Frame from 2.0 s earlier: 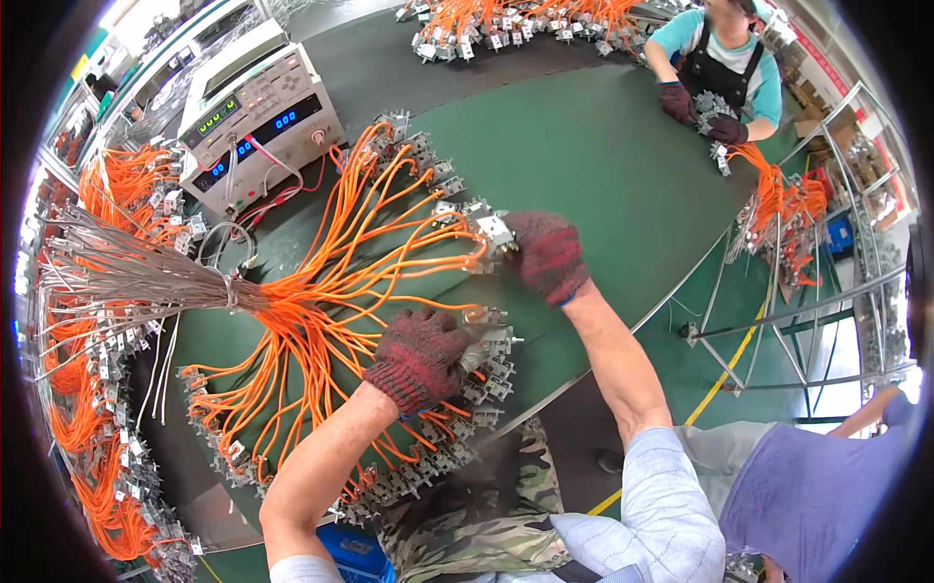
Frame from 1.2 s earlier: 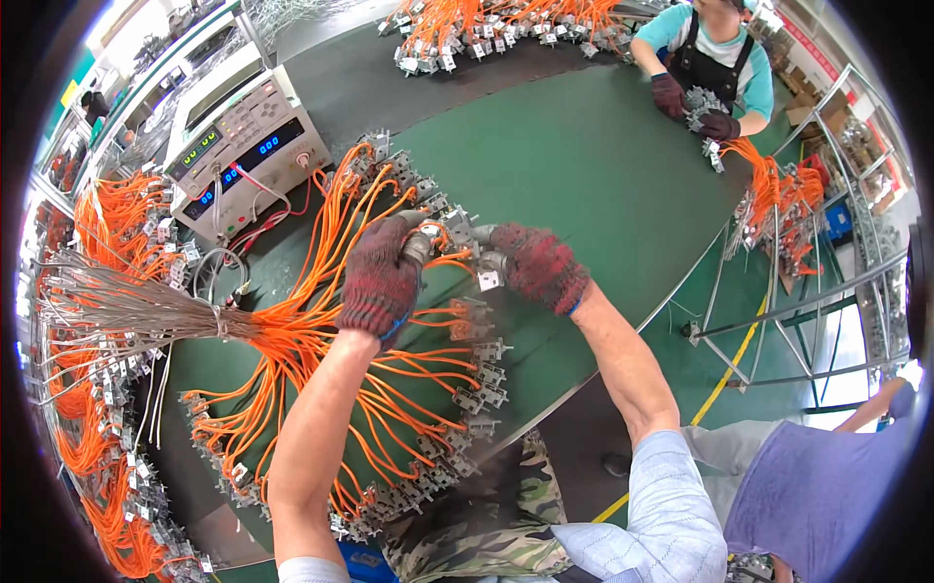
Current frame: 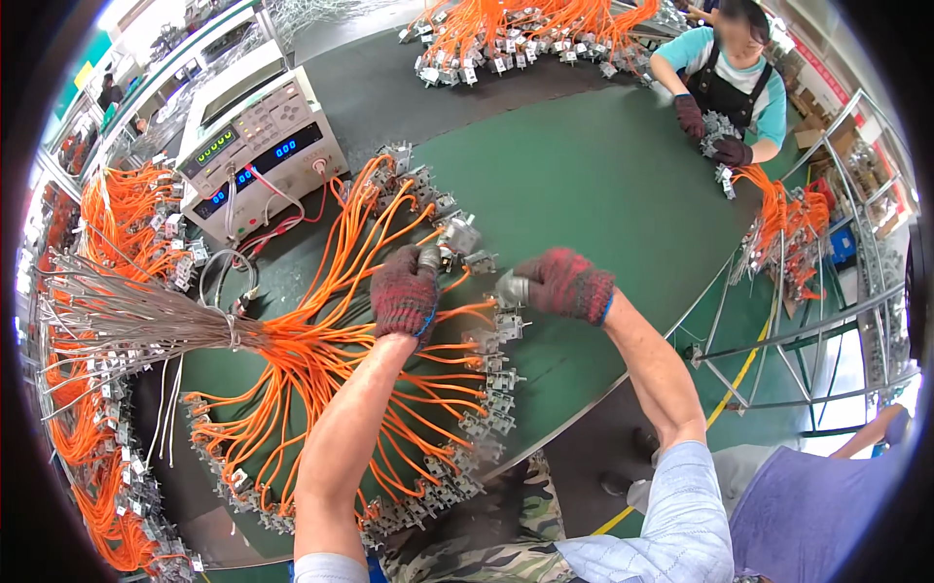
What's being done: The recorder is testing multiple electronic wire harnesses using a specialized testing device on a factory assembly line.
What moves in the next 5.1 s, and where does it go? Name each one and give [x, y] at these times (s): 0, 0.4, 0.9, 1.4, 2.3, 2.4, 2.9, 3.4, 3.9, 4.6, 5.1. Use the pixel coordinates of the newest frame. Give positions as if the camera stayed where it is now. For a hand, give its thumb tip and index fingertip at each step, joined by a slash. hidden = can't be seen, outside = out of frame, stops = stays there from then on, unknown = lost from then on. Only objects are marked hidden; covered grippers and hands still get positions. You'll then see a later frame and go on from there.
fanned bundle of orange wire harnesses with metal connectors: [296, 343] [300, 339] [303, 339] [299, 339] [296, 340] [298, 337] [309, 336] [310, 348] [316, 343] [317, 353] [317, 355]
left hand: [435, 250]/[427, 257] [447, 247]/[436, 250] [451, 243]/[439, 243] [450, 273]/[447, 247] [469, 278]/[474, 259] [466, 270]/[465, 256] [443, 252]/[439, 231] [373, 196]/[353, 197] [387, 229]/[381, 232] [393, 213]/[401, 219] [386, 198]/[384, 188]
right hand: [512, 297]/[509, 273] [482, 261]/[471, 219] [480, 238]/[466, 212] [488, 273]/[491, 264] [492, 290]/[497, 277] [490, 291]/[495, 278] [424, 194]/[434, 167] [475, 253]/[491, 245] [478, 255]/[486, 240] [442, 216]/[430, 185] [447, 196]/[426, 183]

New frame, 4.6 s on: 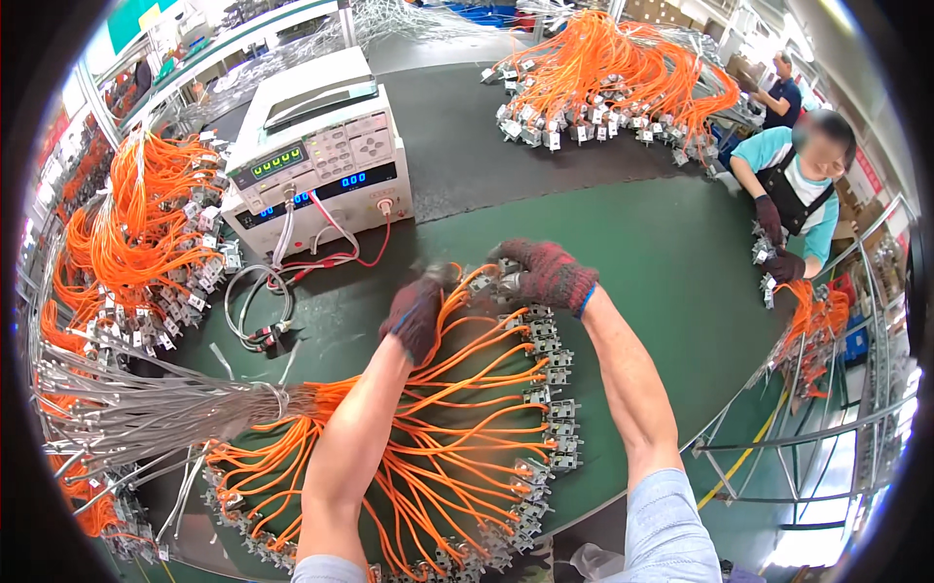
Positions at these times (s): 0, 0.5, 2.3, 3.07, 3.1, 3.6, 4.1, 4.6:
fanned bundle of orange wire harnesses with metal connectors: [339, 404] [337, 406] [355, 399] [373, 390] [373, 390] [337, 409] stops
test clip probe with grey leads: [267, 338] [267, 338] [267, 338] [267, 338] [267, 338] [279, 325] [191, 463] [323, 575]
left hand: [445, 276]/[451, 282] [440, 257]/[440, 245] [494, 301]/[481, 288] [484, 385]/[478, 368] [459, 411]/[454, 395] [286, 340]/[278, 328] [215, 486]/[187, 451] outside/[286, 517]
right hand: [499, 293]/[491, 255] [504, 269]/[484, 249] [502, 262]/[498, 232] [492, 264]/[486, 247] [499, 258]/[494, 239] [455, 383]/[425, 362] [402, 544]/[358, 535] outside

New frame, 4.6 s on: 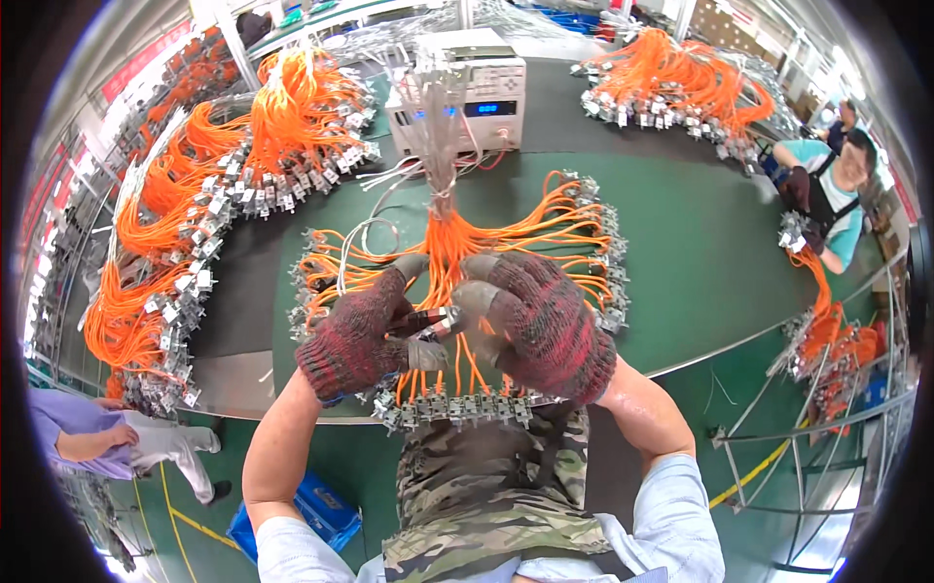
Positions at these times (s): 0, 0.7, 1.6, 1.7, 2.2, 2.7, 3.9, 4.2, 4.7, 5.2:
test clip probe with grey leads: [423, 321] [494, 304] [533, 348] [548, 356] [584, 351] [607, 126] [574, 173] [577, 169] [594, 174] [596, 173]
left hand: [439, 358]/[416, 260] [476, 299]/[462, 254] [503, 339]/[505, 316] [515, 345]/[524, 320] [546, 319]/[574, 293] [565, 205]/[545, 186] [554, 200]/[547, 192] stops
right hand: [487, 337]/[463, 290] [514, 324]/[509, 274] [537, 375]/[535, 346] [556, 386]/[547, 353] [596, 370]/[581, 357] [606, 137]/[607, 128] [569, 161]/[571, 166] [574, 155]/[575, 159] [591, 160]/[593, 166] [594, 162]/[597, 166]

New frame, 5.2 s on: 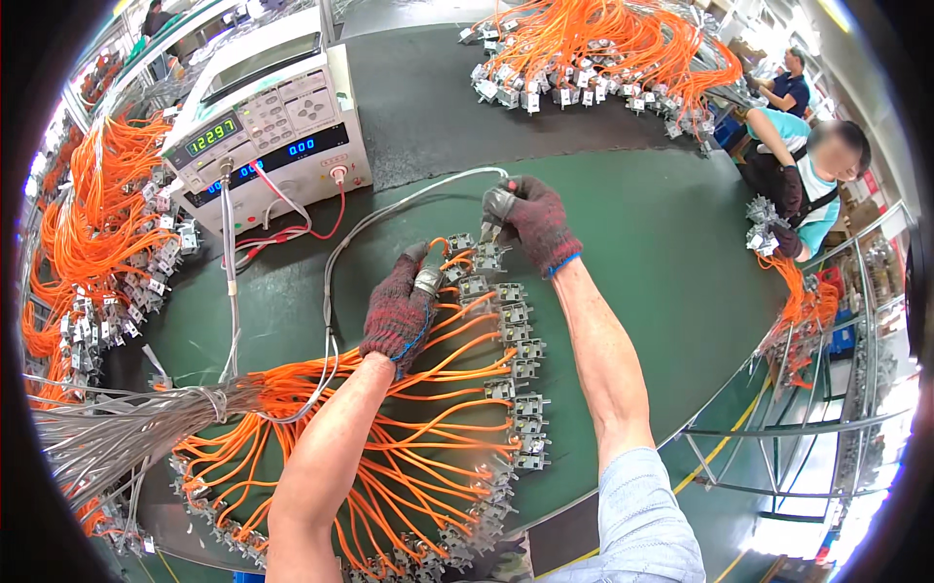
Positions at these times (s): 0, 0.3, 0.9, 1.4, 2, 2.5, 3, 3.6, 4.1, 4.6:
test clip probe with grey leads: [496, 210] [498, 224] [461, 223] [450, 224] [445, 226] [448, 222] [444, 223] [474, 236] [485, 250] [480, 253]
left hand: [431, 270]/[424, 250] [433, 270]/[426, 250] [426, 270]/[425, 250] [425, 272]/[414, 249] [424, 273]/[411, 244] [422, 271]/[405, 244] [419, 270]/[401, 243] [425, 276]/[411, 246] stops
right hand: [492, 197]/[497, 196] [499, 209]/[505, 203] [467, 223]/[467, 205] [454, 234]/[450, 217] [453, 239]/[449, 222] [448, 229]/[441, 211] [446, 233]/[443, 221] [471, 247]/[474, 231] [482, 257]/[484, 243] [474, 264]/[478, 249]

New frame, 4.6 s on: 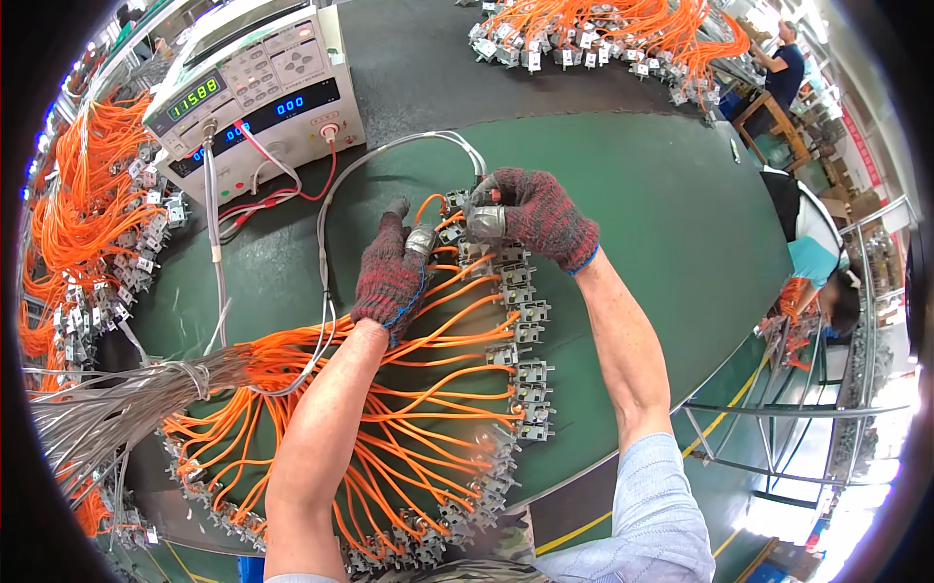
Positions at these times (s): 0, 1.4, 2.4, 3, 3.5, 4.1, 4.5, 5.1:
test clip probe with grey leads: [479, 210] [529, 219] [535, 249] [551, 272] [550, 280] [545, 285] [526, 306] [517, 308]
left hand: [424, 231]/[407, 204] [424, 229]/[411, 209] [424, 227]/[414, 212] [418, 228]/[400, 208] [421, 227]/[400, 211] [422, 227]/[403, 212] [430, 335]/[409, 284] [435, 335]/[414, 288]
right hand: [473, 221]/[476, 206] [525, 205]/[527, 198] [531, 242]/[537, 236] [552, 253]/[558, 252] [549, 274]/[554, 266] [543, 287]/[550, 277] [516, 310]/[522, 300] [505, 324]/[509, 303]

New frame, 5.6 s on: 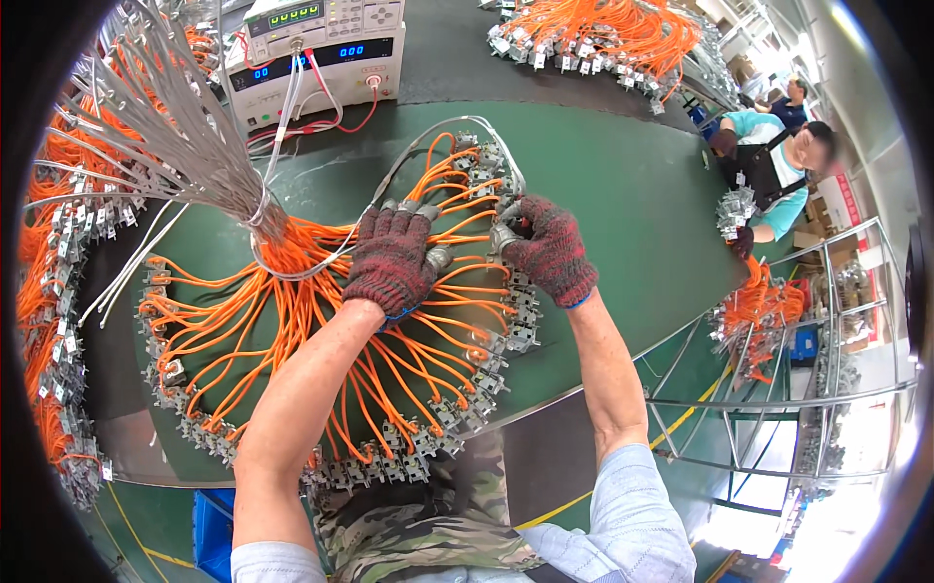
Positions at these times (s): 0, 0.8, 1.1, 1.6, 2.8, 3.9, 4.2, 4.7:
test clip probe with grey leads: [509, 230] [544, 242] [536, 243] [539, 260] [548, 287] [547, 301] [544, 306] [549, 312]
left hand: [442, 251]/[429, 210] [439, 251]/[425, 208] [438, 251]/[425, 208] [438, 250]/[425, 207] [435, 247]/[423, 202] [498, 350]/[494, 317] [500, 347]/[494, 316] [474, 328]/[481, 306]
right hand: [503, 242]/[508, 222] [544, 230]/[548, 233] [534, 237]/[540, 239] [532, 258]/[542, 253] [552, 274]/[555, 276] [538, 301]/[548, 291] [531, 309]/[540, 300] [539, 315]/[546, 305]

